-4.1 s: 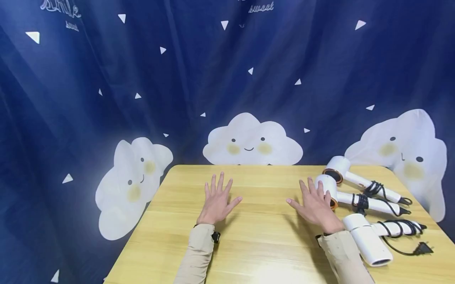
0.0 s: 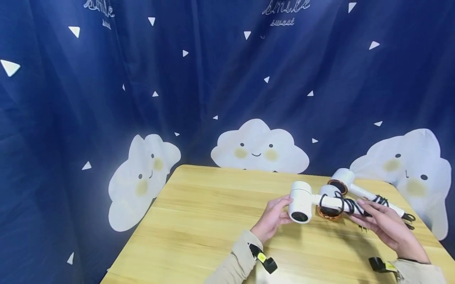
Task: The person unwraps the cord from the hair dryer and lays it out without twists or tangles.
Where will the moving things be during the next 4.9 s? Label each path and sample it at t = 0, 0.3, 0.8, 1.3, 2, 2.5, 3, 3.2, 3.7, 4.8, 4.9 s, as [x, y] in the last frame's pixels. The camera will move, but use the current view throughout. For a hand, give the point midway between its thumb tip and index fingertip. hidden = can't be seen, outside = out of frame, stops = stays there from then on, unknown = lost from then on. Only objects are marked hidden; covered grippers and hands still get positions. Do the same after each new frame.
white hair dryer with black cord: [317, 200] [302, 191] [283, 183] [275, 185] [263, 189] [259, 191] [257, 192] [255, 192] [257, 193] [261, 198] [261, 198]
left hand: [292, 200] [278, 191] [260, 184] [247, 178] [258, 194] [256, 198] [252, 198] [250, 198] [252, 200] [256, 204] unknown
right hand: [358, 203] [341, 195] [319, 185] [308, 185] [294, 187] [289, 188] [288, 190] [292, 187] [291, 198] [299, 193] [300, 191]

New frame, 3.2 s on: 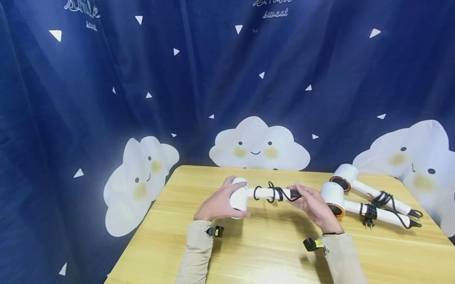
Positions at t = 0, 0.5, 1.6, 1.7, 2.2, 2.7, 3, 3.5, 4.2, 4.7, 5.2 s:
white hair dryer with black cord: [252, 193] [255, 194] [259, 199] [259, 200] [255, 198] [250, 195] [246, 192] [243, 191] [244, 191] [247, 193] [248, 194]
right hand: [291, 187] [291, 198] [298, 193] [299, 191] [302, 187] [299, 192] [297, 200] [291, 213] [289, 212] [296, 202] [303, 192]

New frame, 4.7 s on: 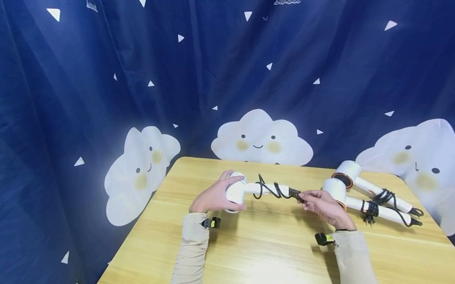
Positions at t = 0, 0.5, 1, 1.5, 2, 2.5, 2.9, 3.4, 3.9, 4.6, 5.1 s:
right hand: [299, 198] [307, 188] [311, 181] [313, 178] [306, 185] [299, 203] [297, 214] [294, 211] [298, 206] [306, 189] [314, 180]

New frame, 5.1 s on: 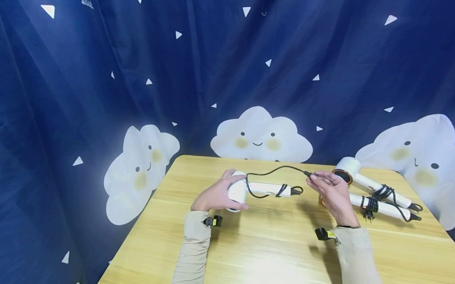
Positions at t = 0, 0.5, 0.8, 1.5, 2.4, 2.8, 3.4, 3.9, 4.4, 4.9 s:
right hand: [314, 177] [319, 172] [320, 173] [305, 183] [295, 198] [302, 186] [311, 174] [305, 177] [298, 191] [291, 196]

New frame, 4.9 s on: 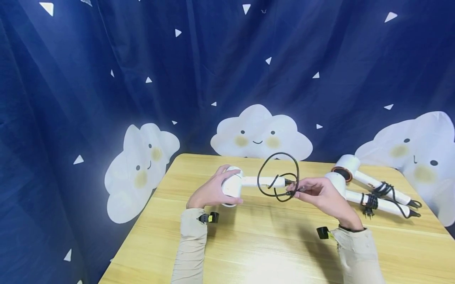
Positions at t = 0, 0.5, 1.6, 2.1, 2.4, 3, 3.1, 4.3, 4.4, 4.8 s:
right hand: [292, 194] [291, 205] [292, 196] [303, 183] [306, 176] [313, 169] [313, 168] [300, 192] [298, 200] [299, 217]

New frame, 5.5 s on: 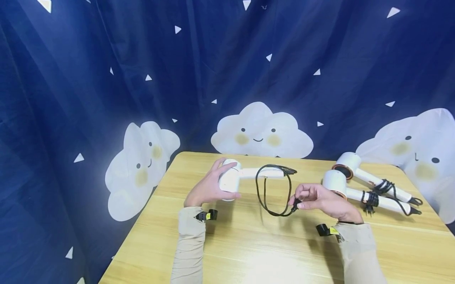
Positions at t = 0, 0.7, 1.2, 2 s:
right hand: [297, 205] [294, 188] [302, 178] [325, 165]

